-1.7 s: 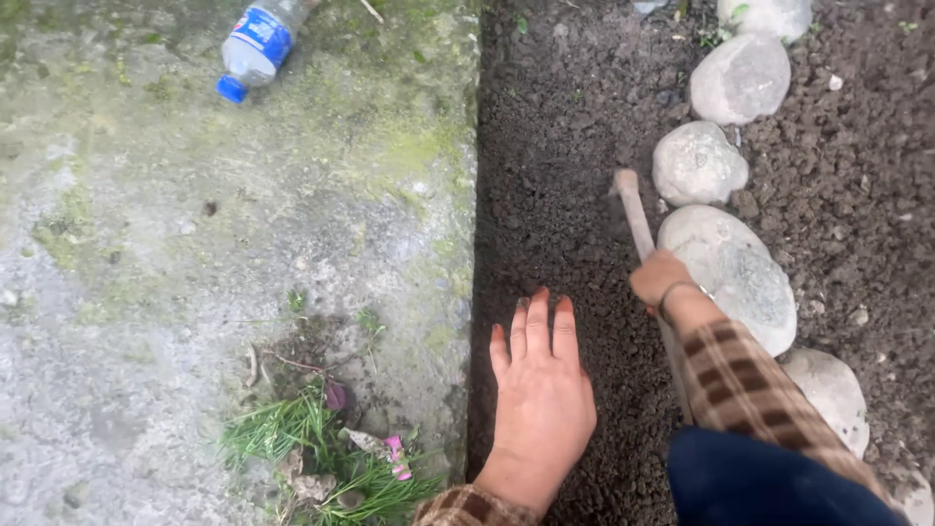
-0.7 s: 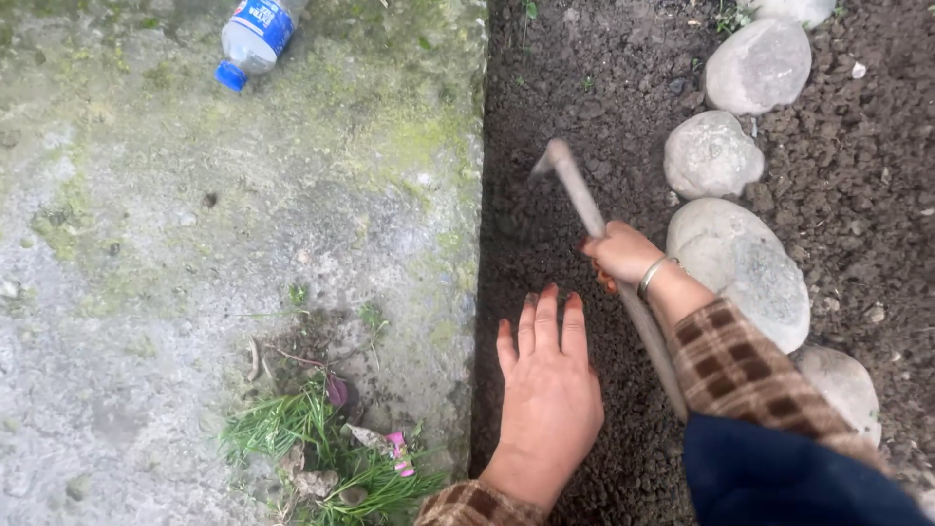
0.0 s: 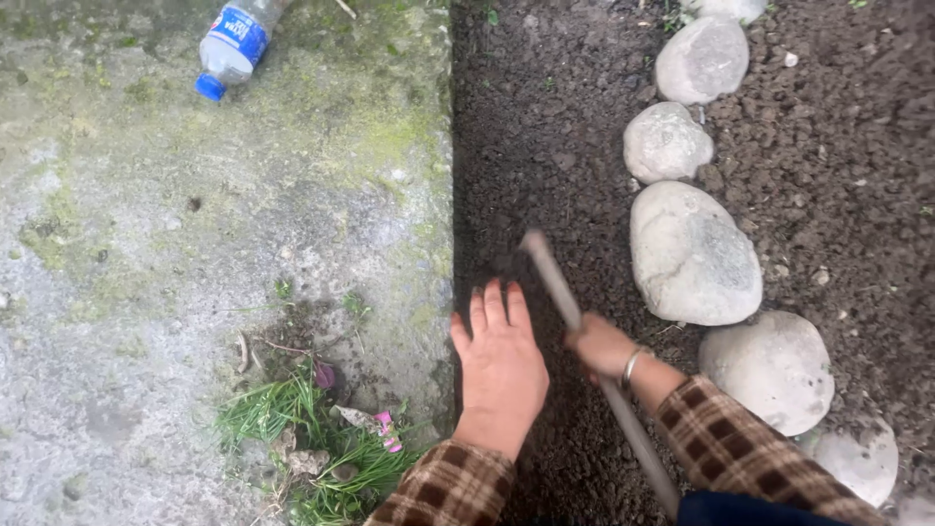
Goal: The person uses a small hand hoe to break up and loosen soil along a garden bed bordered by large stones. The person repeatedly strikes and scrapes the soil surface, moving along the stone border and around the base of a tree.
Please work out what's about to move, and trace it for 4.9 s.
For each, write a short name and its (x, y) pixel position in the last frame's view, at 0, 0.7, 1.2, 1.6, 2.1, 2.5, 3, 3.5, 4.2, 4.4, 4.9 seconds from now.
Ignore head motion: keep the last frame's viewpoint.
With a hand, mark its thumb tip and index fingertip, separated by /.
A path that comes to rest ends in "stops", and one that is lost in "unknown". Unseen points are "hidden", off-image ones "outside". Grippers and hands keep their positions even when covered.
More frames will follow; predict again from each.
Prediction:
small wooden-handled hand hoe: (602, 373) (628, 345) (663, 368) (679, 383) (739, 406) (798, 384) (854, 270) (886, 266) (804, 300) (821, 297) (857, 282)
left hand: (514, 352)/(511, 289) (534, 359)/(536, 297) (561, 367)/(559, 304) (582, 374)/(585, 310) (692, 434)/(695, 358) (697, 410)/(715, 342) (767, 290)/(787, 229) (783, 266)/(795, 207) (821, 239)/(842, 182) (813, 235)/(833, 179) (767, 241)/(772, 192)
right hand: (563, 343)/(572, 347) (614, 353)/(628, 342) (643, 377)/(662, 347) (657, 392)/(679, 360) (722, 423)/(737, 394) (778, 391)/(805, 333) (839, 267)/(869, 217) (862, 277)/(892, 229) (785, 278)/(787, 238) (811, 285)/(812, 246) (840, 258)/(838, 213)

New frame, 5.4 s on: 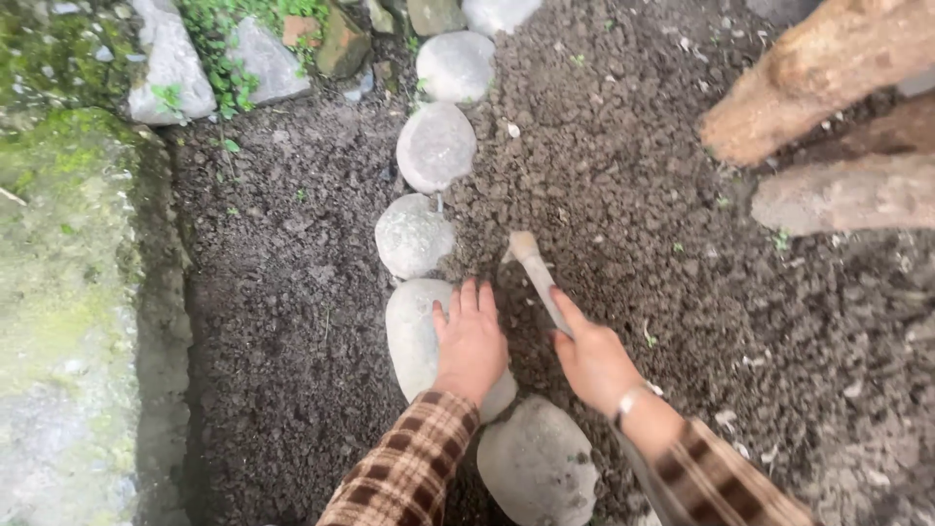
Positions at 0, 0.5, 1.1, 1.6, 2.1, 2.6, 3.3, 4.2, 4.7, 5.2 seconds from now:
small wooden-handled hand hoe: (580, 358) (565, 321) (579, 275) (601, 327) (620, 366) (654, 327) (666, 339) (658, 325) (630, 283) (584, 245)
left hand: (495, 333)/(483, 285) (492, 313)/(467, 267) (504, 311)/(492, 269) (504, 309)/(507, 279) (510, 300)/(530, 273) (542, 329)/(541, 290) (535, 328)/(536, 290) (513, 324)/(518, 308) (506, 284)/(523, 245) (498, 258)/(493, 213)
right hand: (558, 336)/(553, 289) (543, 304)/(538, 253) (557, 245)/(570, 195) (567, 298)/(573, 256) (601, 360)/(599, 309) (631, 298)/(640, 254) (636, 292)/(642, 256) (640, 267)/(648, 234) (609, 237)/(624, 190) (567, 214)/(596, 173)

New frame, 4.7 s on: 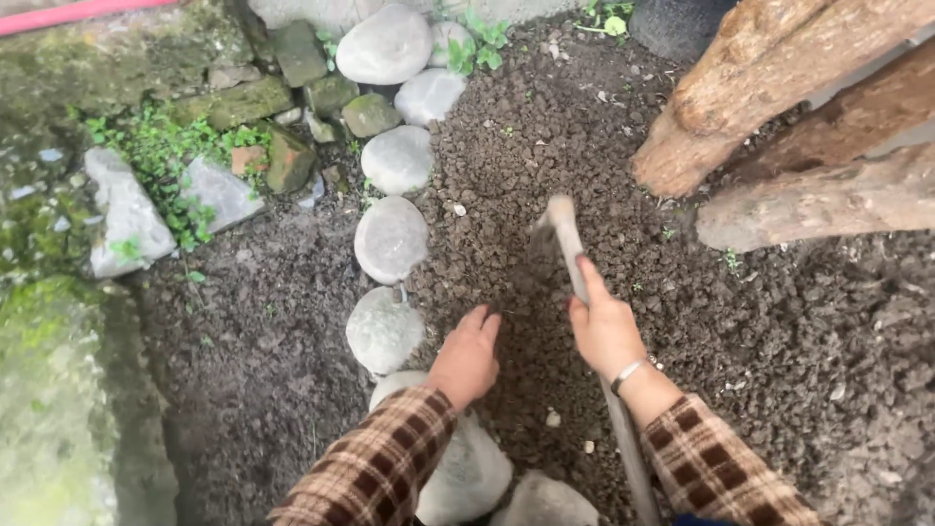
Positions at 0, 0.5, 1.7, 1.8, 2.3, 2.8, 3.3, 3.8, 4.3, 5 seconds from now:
small wooden-handled hand hoe: (598, 343) (545, 318) (508, 322) (508, 329) (522, 341) (541, 338) (521, 311) (506, 284) (513, 265) (556, 280)
left hand: (486, 360)/(494, 317) (476, 329)/(463, 286) (456, 308)/(464, 289) (458, 310)/(465, 290) (465, 306)/(470, 289) (476, 310)/(488, 289) (474, 312)/(464, 272) (473, 314)/(451, 274) (460, 302)/(466, 291) (501, 322)/(510, 292)
right hand: (568, 304)/(572, 255) (522, 292)/(541, 247) (484, 297)/(495, 253) (486, 307)/(495, 265) (499, 312)/(505, 273) (508, 312)/(515, 272) (499, 290)/(504, 247) (485, 262)/(494, 215) (494, 238)/(507, 196) (534, 240)/(550, 199)

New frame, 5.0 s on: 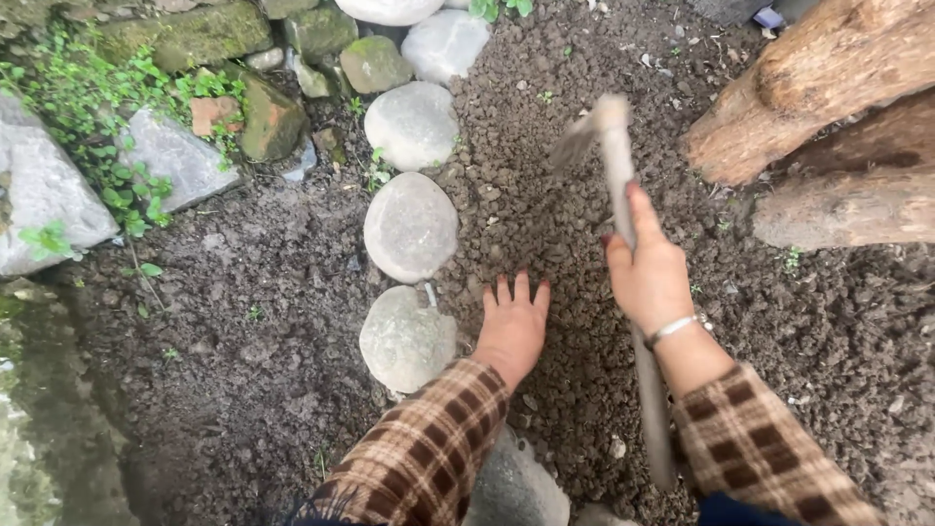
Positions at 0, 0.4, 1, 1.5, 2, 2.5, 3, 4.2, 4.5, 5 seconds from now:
small wooden-handled hand hoe: (636, 289) (614, 286) (554, 274) (563, 267) (574, 251) (610, 201) (637, 205) (757, 229) (779, 285) (723, 332)
left hand: (535, 323)/(544, 288) (532, 309)/(541, 287) (537, 314)/(540, 295) (535, 312)/(543, 291) (535, 316)/(545, 291) (537, 311)/(547, 292) (538, 310)/(546, 290) (518, 330)/(541, 286) (517, 331)/(538, 287) (525, 308)/(534, 289)
right hand: (611, 240)/(629, 188) (579, 241)/(600, 186) (522, 255)/(514, 198) (523, 241)/(516, 197) (534, 213)/(537, 163) (584, 181)/(604, 122) (617, 184)/(641, 132) (747, 203)/(774, 152) (757, 241)/(783, 200) (706, 301)/(733, 253)

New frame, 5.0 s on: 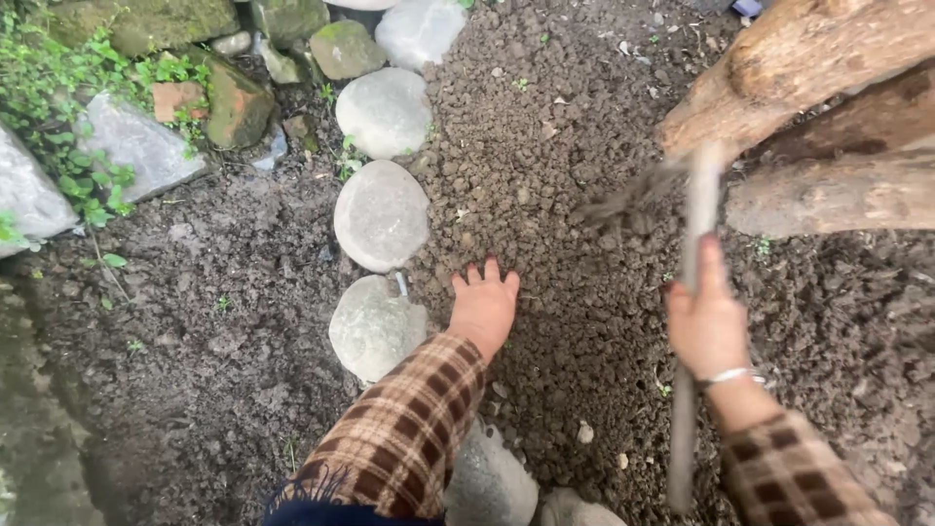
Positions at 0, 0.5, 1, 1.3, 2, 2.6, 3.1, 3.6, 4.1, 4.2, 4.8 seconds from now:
small wooden-handled hand hoe: (691, 319) (664, 389) (643, 408) (613, 411) (566, 384) (582, 360) (550, 331) (569, 339) (580, 348) (585, 346) (553, 295)
left hand: (501, 298)/(511, 278) (501, 299)/(507, 298) (477, 324)/(507, 301) (470, 326)/(483, 316) (475, 327)/(473, 316) (456, 314)/(454, 299) (466, 319)/(450, 277) (480, 326)/(465, 268) (472, 311)/(473, 287) (468, 309)/(471, 286) (471, 299)/(482, 290)
right hand: (674, 288)/(702, 239) (638, 367)/(641, 318) (622, 408)/(635, 342) (602, 422)/(604, 381) (538, 388)/(545, 337) (559, 355)/(560, 292) (525, 323)/(533, 265) (547, 304)/(557, 246) (537, 310)/(552, 261) (552, 293)/(566, 242) (535, 244)/(551, 192)

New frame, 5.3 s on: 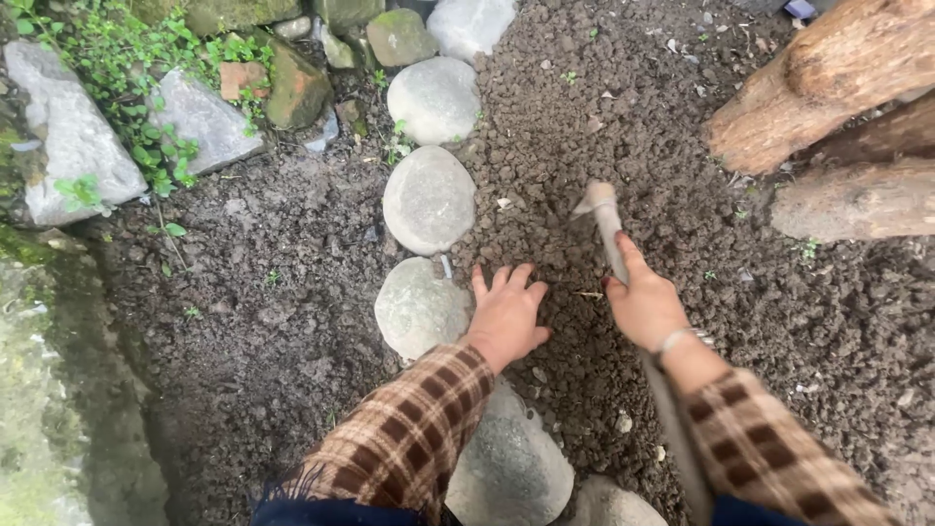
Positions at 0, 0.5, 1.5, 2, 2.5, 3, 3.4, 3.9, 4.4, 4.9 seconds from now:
small wooden-handled hand hoe: (643, 336) (683, 368) (674, 392) (664, 389) (662, 370) (695, 346) (708, 320) (666, 309) (657, 309) (647, 312)
left hand: (548, 334)/(541, 291) (524, 346)/(531, 307) (588, 287)/(558, 257) (559, 294)/(555, 274) (540, 307)/(550, 302) (557, 338)/(561, 296) (546, 329)/(557, 302) (541, 322)/(555, 306) stops
right hand: (594, 289)/(608, 238) (653, 349)/(651, 293) (649, 387)/(656, 313) (639, 388)/(655, 326) (644, 354)/(653, 293) (685, 290)/(713, 241) (707, 252)/(740, 211) (677, 247)/(711, 208) (626, 240)/(643, 210) (600, 237)/(613, 198)

